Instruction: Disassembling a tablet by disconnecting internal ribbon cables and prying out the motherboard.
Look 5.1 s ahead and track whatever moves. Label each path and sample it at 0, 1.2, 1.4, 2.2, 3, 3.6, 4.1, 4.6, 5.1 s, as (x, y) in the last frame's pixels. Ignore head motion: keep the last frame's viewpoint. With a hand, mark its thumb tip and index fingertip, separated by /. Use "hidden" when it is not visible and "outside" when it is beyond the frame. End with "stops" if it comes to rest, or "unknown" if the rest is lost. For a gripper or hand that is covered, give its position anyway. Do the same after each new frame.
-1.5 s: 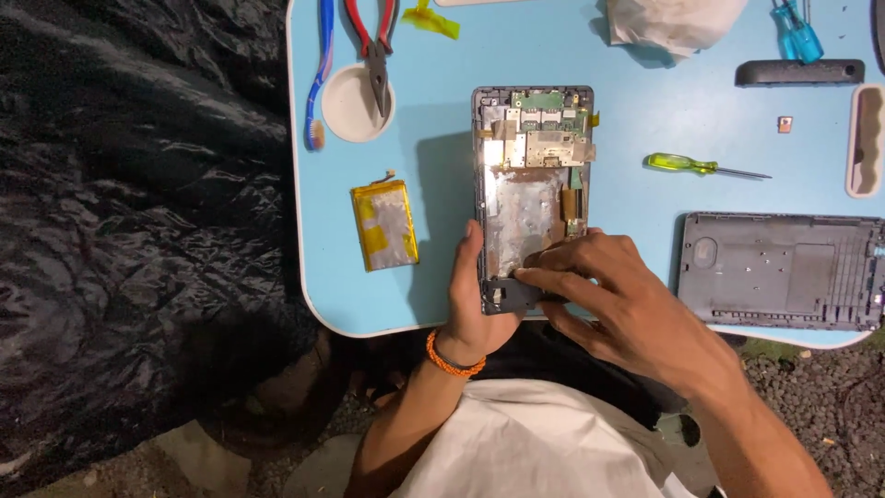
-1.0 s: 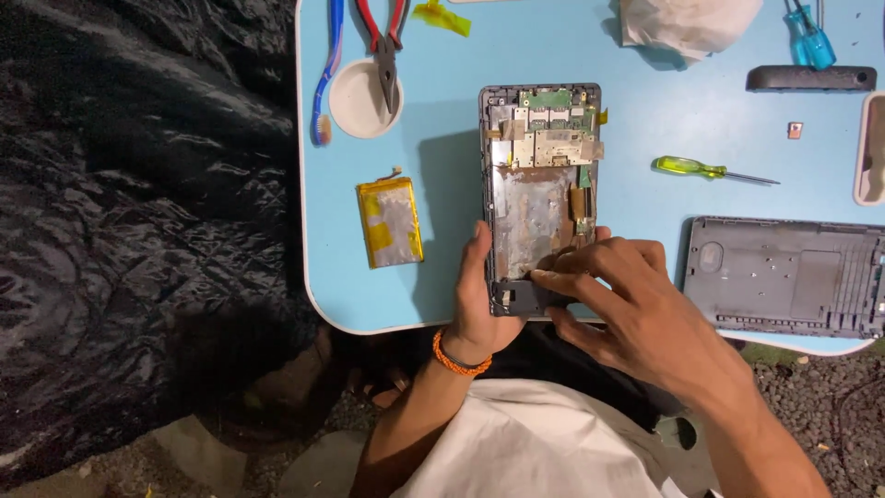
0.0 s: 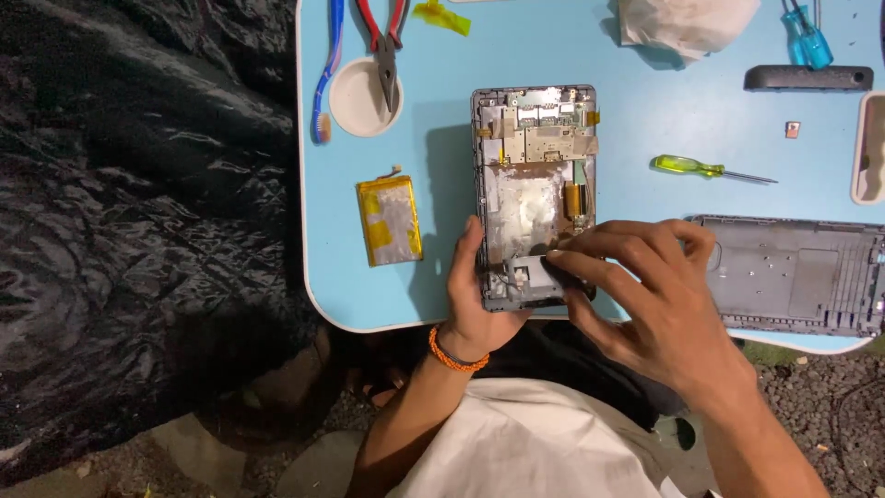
opened tablet chassis: (535, 199) (541, 207) (541, 206) (547, 205) (546, 208) (549, 207) (554, 211) stops
green motherboard with metal shields: (543, 129) (558, 133) (552, 133) (562, 136) (538, 136) (543, 131) (540, 146) (543, 147) (549, 142)
black plastic speaker module: (542, 278) (531, 289) (532, 287) (537, 288) stops
left hand: (477, 221)/(533, 209) (477, 221)/(543, 192) (477, 220)/(558, 189) (487, 220)/(562, 183) (481, 213)/(566, 180) (482, 216)/(567, 184) (491, 228)/(549, 213) (499, 219)/(564, 202) (497, 220)/(560, 200)
right hand: (560, 284)/(557, 258) (550, 192)/(552, 99) (546, 183)/(547, 96) (557, 185)/(558, 95) (542, 173)/(520, 95) (618, 196)/(613, 148) (597, 156)/(585, 126) (545, 205)/(562, 101) (544, 191)/(579, 105)

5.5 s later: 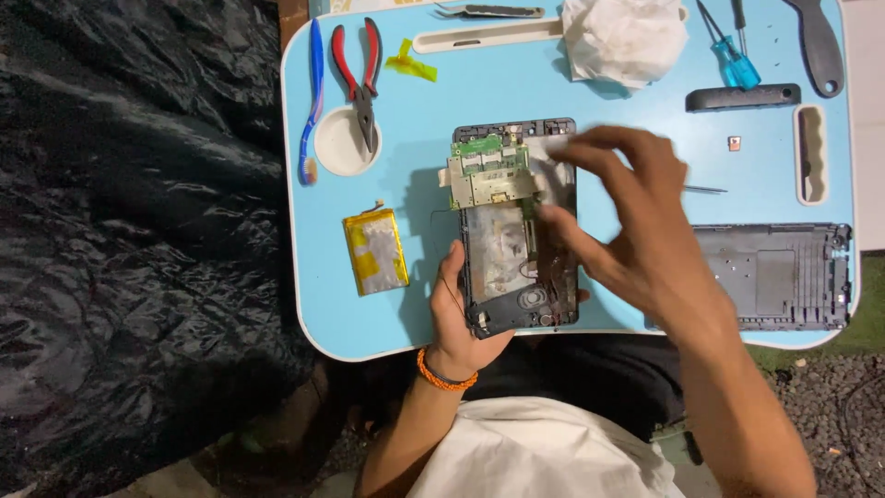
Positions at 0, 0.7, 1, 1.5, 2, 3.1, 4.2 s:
left hand: (462, 244)/(516, 221) (454, 251)/(535, 221) (457, 248)/(509, 231) (453, 243)/(503, 214) (453, 243)/(535, 205) (448, 240)/(525, 201) (442, 253)/(530, 207)
right hand: (545, 221)/(554, 162) (534, 314)/(556, 280) (550, 298)/(550, 262) (568, 282)/(569, 257) (563, 303)/(565, 296) (588, 303)/(592, 294) (560, 312)/(565, 295)

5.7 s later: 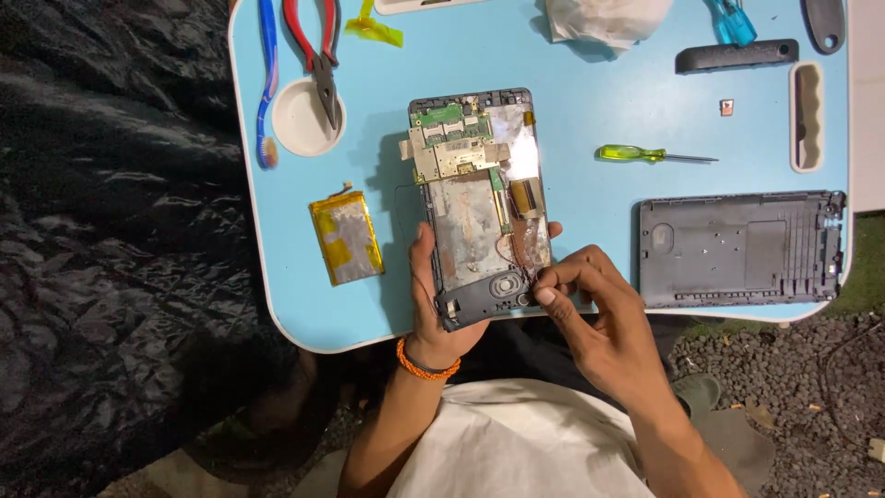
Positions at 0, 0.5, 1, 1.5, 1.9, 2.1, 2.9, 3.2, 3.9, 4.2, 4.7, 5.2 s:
opened tablet chassis: (481, 206) (482, 203) (481, 205) (481, 203) (485, 208) (490, 207) (485, 206) (483, 207) (505, 213) stops
green motherboard with metal shields: (451, 144) (450, 142) (454, 141) (448, 141) (458, 145) (478, 137) (473, 138) (472, 138) (473, 157) (478, 155) (490, 159) (489, 169)
black plastic speaker module: (483, 296) (481, 295) (478, 301) (477, 299) (485, 307) (518, 279) (571, 265) (509, 312) (525, 301) (526, 307) (523, 315) (520, 318)
left hand: (416, 245)/(488, 189) (416, 233)/(503, 187) (425, 230)/(502, 184) (415, 289)/(426, 234) (490, 302)/(428, 244) (501, 306)/(431, 245) (426, 234)/(488, 194) (426, 238)/(519, 212) (504, 317)/(450, 257) (508, 312)/(453, 258) (491, 316)/(452, 261) (492, 330)/(451, 258)
right hand: (540, 290)/(532, 293) (546, 293)/(540, 284) (535, 293)/(533, 296) (556, 288)/(565, 271) (483, 336)/(491, 282) (515, 319)/(537, 264) (560, 279)/(558, 252) (511, 331)/(507, 274) (434, 176)/(438, 127) (449, 154)/(462, 146) (466, 210)/(468, 114) (471, 217)/(478, 124)

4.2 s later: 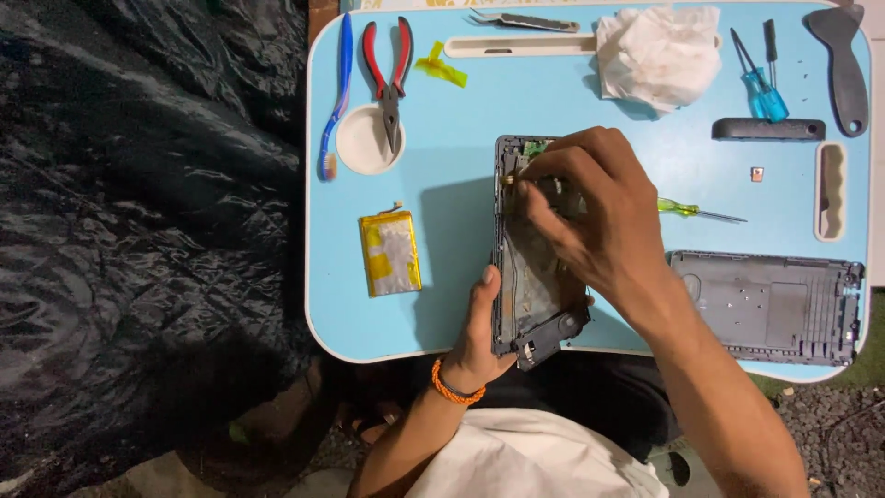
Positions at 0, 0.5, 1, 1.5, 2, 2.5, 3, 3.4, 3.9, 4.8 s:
opened tablet chassis: (542, 245) (542, 248) (544, 246) (539, 245) (556, 244) (586, 240) (563, 242) (559, 244) (544, 247) (543, 243)
green motherboard with metal shields: (546, 185) (556, 190) (555, 198) (528, 194) (522, 191) (556, 181) (541, 189) (526, 188) (499, 198) (484, 204)
black plastic speaker module: (550, 336) (547, 343) (546, 345) (541, 347) (547, 344) (568, 336) (550, 330) (542, 333) (533, 321) (513, 324)
amber ribbon cable: hidden hidden hidden hidden (589, 253) (622, 246) (600, 249) (598, 249) (577, 247) (581, 245)
left hand: (531, 339)/(487, 280) (516, 341)/(486, 283) (521, 354)/(488, 279) (492, 302)/(483, 267) (480, 270)/(476, 252) (548, 264)/(499, 188) (541, 228)/(532, 146) (536, 228)/(540, 154) (504, 227)/(507, 159) (494, 244)/(489, 170)
right hand: (520, 181)/(531, 175) (527, 233)/(544, 149) (531, 241)/(556, 158) (517, 246)/(523, 156) (641, 228)/(611, 217) (666, 217)/(636, 220) (639, 225)/(606, 217) (636, 227)/(602, 224) (615, 225)/(598, 211) (510, 275)/(515, 231)

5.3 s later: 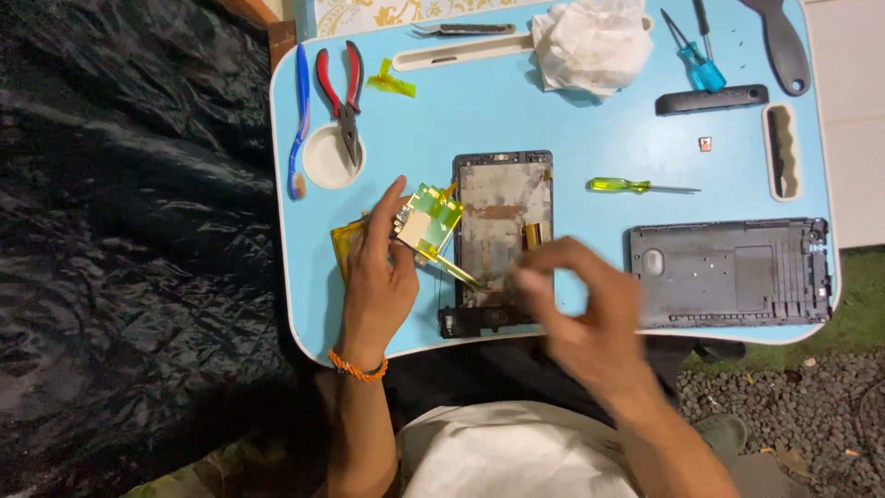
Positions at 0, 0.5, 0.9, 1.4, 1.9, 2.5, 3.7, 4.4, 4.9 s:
amber ribbon cable: (532, 237) (532, 237) (532, 237) (532, 237) (545, 230) (563, 231) (564, 233) stops
left hand: (396, 245)/(401, 176) (415, 246)/(424, 198) (471, 248)/(468, 203) (532, 251)/(533, 222) (534, 243)/(537, 219) (521, 246)/(526, 223) (551, 251)/(542, 198) (524, 206)/(549, 200) (522, 247)/(559, 238)
right hand: (521, 273)/(517, 275) outside (699, 338)/(692, 382) (567, 264)/(579, 254) (545, 244)/(557, 244) (570, 234)/(576, 223) (579, 231)/(577, 217) (567, 236)/(560, 226) (580, 232)/(568, 226)

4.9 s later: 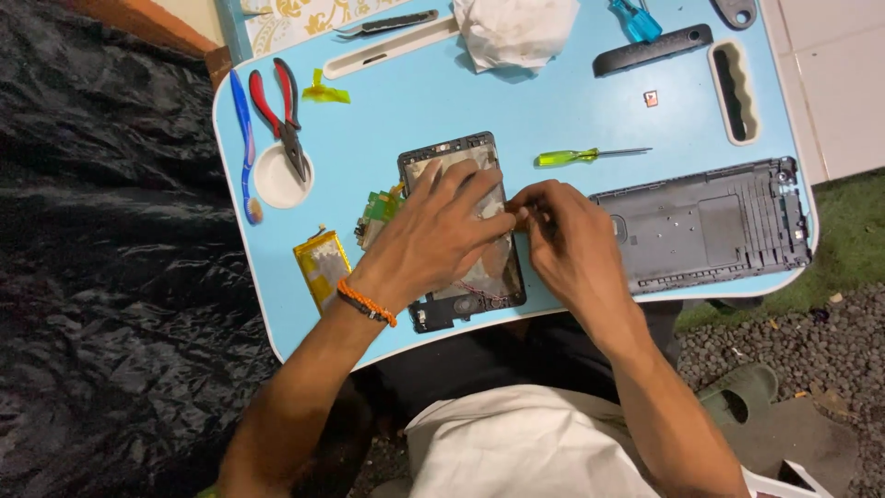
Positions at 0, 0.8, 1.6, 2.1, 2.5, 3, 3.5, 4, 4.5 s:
opened tablet chassis: (460, 227) (460, 227) (456, 228) (456, 233) (450, 232) (447, 234) (447, 236) stops
amber ribbon cable: (517, 216) (512, 213) (502, 214) (491, 222) (487, 224) (490, 225) (488, 229) (481, 232) (477, 237)
left hand: (477, 234)/(510, 219) (508, 294)/(483, 188) (505, 224)/(497, 227) (496, 229)/(492, 238) (490, 231)/(487, 240) (489, 228)/(487, 233) (490, 233)/(491, 235) (481, 236)/(479, 236) (483, 242)/(479, 247)
right hand: (527, 211)/(514, 206) (521, 204)/(525, 200) (517, 211)/(519, 196) (496, 215)/(479, 203) (505, 220)/(484, 213) (506, 226)/(489, 215) (505, 226)/(492, 218) (499, 229)/(495, 222) (496, 233)/(491, 206)

